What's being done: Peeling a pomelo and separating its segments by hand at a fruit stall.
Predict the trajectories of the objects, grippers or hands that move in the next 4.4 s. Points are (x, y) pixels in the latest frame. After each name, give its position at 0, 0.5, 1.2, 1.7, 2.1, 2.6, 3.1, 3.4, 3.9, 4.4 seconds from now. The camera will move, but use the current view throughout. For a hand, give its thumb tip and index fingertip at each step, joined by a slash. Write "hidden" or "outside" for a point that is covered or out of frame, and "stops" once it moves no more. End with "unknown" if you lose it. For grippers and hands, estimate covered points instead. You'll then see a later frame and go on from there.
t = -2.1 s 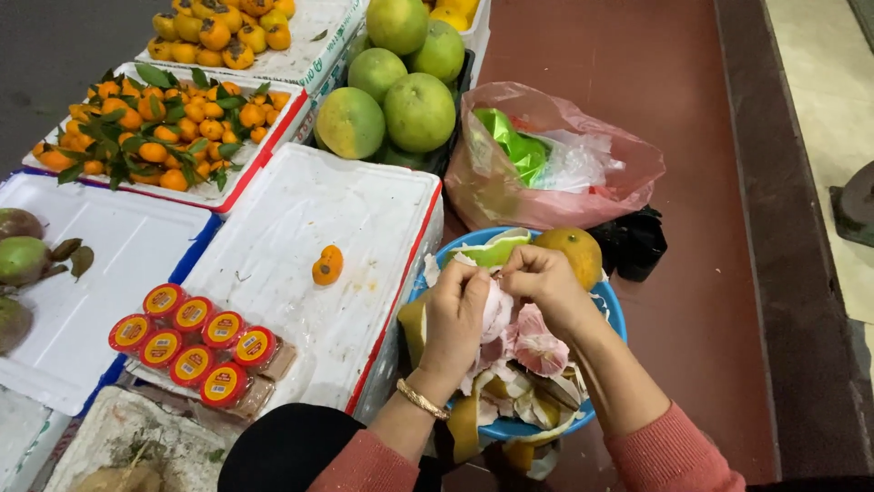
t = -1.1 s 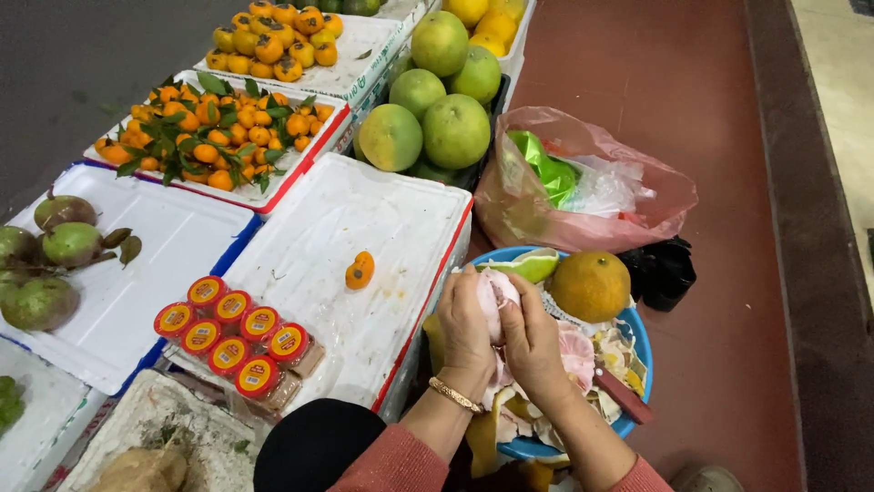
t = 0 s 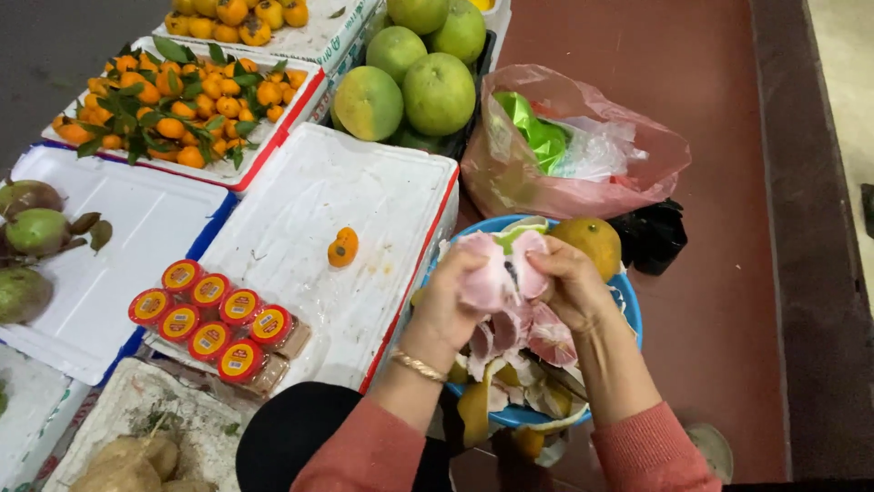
peeled pink pomelo section: (500, 273) (482, 265) (505, 271) (489, 276) (514, 286) (518, 299) (528, 266) (525, 273) (534, 293) (538, 287)
left hand: (487, 250)/(492, 239) (460, 241)/(478, 237) (495, 249)/(501, 236) (469, 239)/(490, 234) (503, 250)/(515, 253) (512, 264)/(522, 258) (529, 273)/(518, 239) (527, 293)/(522, 249) (510, 290)/(522, 254) (522, 293)/(525, 256)
right hand: (528, 251)/(521, 244) (538, 271)/(530, 260) (509, 280)/(502, 254) (489, 320)/(503, 242) (512, 301)/(508, 255) (519, 266)/(515, 256) (531, 294)/(543, 242) (522, 302)/(530, 251) (566, 292)/(538, 258) (542, 267)/(530, 250)

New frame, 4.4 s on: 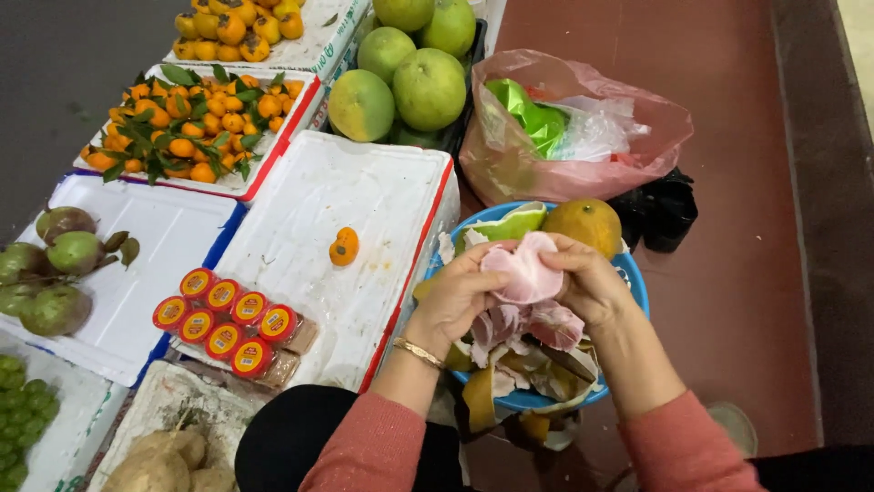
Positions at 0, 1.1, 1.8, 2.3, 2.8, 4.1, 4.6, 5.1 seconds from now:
peeled pink pomelo section: (523, 271) (524, 297) (477, 300) stops
peeled pink pomelo half: (556, 324) (562, 326) (557, 315) (558, 302) (557, 307) (546, 303) (568, 316) (541, 289)
left hand: (509, 278)/(512, 241) (514, 292)/(508, 261) (541, 262)/(574, 277) (550, 260)/(535, 259) (563, 276)/(534, 255) (561, 264)/(537, 251) (594, 299)/(565, 266) (530, 254)/(525, 246)
right hand: (531, 251)/(520, 236) (553, 325)/(582, 305) (610, 275)/(616, 266) (575, 321)/(582, 281) (582, 308)/(575, 285) (582, 325)/(574, 259) (597, 297)/(587, 286) (565, 300)/(579, 265)

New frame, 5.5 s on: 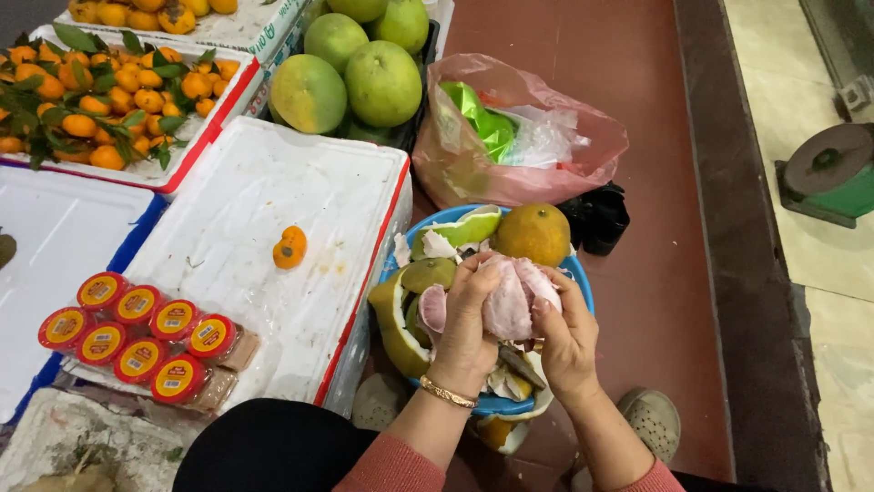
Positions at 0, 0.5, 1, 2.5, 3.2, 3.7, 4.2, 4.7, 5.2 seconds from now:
peeled pink pomelo half: (513, 297) (505, 294) (480, 309) (478, 282) (495, 286) (492, 286) (497, 289) (470, 298) (483, 274)
left hand: (497, 263)/(494, 254) (485, 262)/(478, 250) (476, 267)/(506, 264) (470, 240)/(456, 241) (512, 272)/(482, 241) (488, 249)/(474, 242) (473, 248)/(477, 253) (460, 254)/(484, 269) (471, 242)/(466, 245)
right hand: (546, 297)/(542, 270) (550, 283)/(554, 257) (556, 239)/(559, 231) (492, 319)/(489, 259) (520, 297)/(515, 266) (518, 301)/(522, 260) (535, 269)/(526, 243) (553, 269)/(557, 248) (528, 273)/(531, 253)

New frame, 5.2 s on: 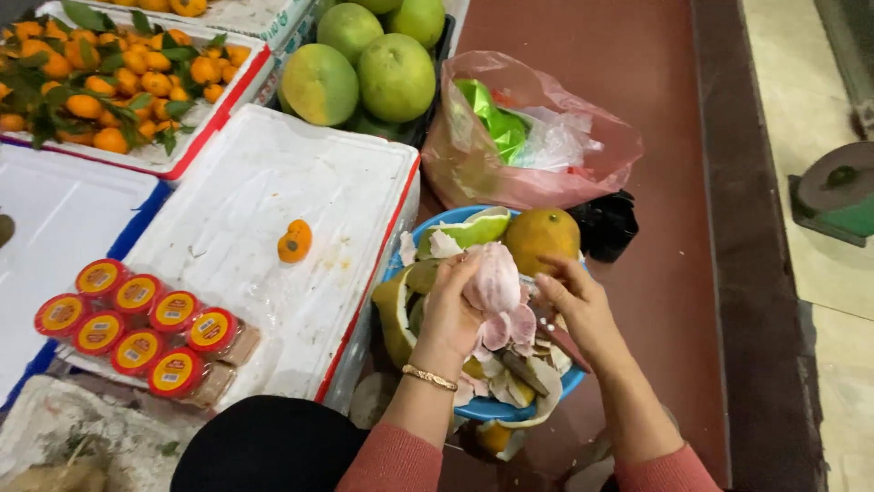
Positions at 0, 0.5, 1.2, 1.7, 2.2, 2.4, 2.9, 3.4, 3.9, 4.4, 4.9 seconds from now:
peeled pink pomelo half: (492, 277) (499, 313) (508, 305) (500, 306) (511, 308) (513, 310) (515, 319) (496, 302) (503, 315) (471, 285) (491, 280)
left hand: (481, 245)/(475, 247) (474, 254)/(473, 268) (498, 264)/(494, 288) (484, 264)/(484, 289) (493, 267)/(498, 289) (502, 270)/(503, 288) (505, 276)/(501, 295) (473, 265)/(467, 284) (499, 272)/(501, 288) (457, 257)/(469, 263) (491, 261)/(482, 243)
right hand: (537, 278)/(540, 257) (526, 296)/(527, 257) (523, 311)/(517, 278) (508, 335)/(510, 280) (524, 333)/(520, 265) (523, 328)/(520, 276) (543, 290)/(535, 284) (506, 302)/(507, 269) (514, 311)/(514, 283) (515, 290)/(534, 269) (505, 289)/(505, 263)

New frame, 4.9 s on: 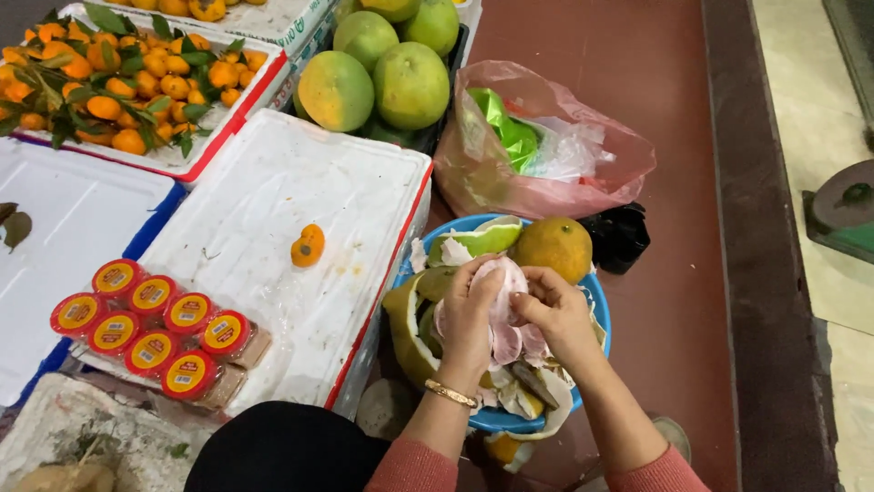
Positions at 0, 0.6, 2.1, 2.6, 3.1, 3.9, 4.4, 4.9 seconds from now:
peeled pink pomelo half: (503, 288) (512, 298) hidden hidden (448, 305) (481, 326) (478, 320) (490, 327)
right hand: (515, 298)/(516, 272) (536, 326)/(550, 256) unknown

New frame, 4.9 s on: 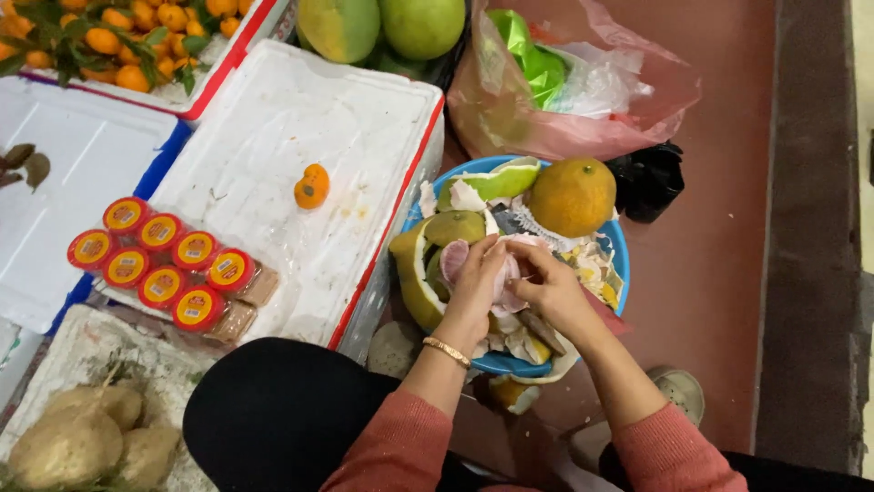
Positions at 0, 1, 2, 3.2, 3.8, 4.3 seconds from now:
peeled pink pomelo half: (508, 276) (513, 277) (514, 247) (514, 273) stops
left hand: (505, 241)/(500, 230) (514, 279)/(505, 245) (501, 249)/(504, 218) (528, 302)/(515, 250) (509, 314)/(505, 299) (507, 314)/(498, 305)
right hand: (507, 286)/(504, 243) (513, 290)/(513, 255) (539, 249)/(524, 216) (528, 286)/(538, 268) (522, 339)/(538, 328) (557, 354)/(573, 334)

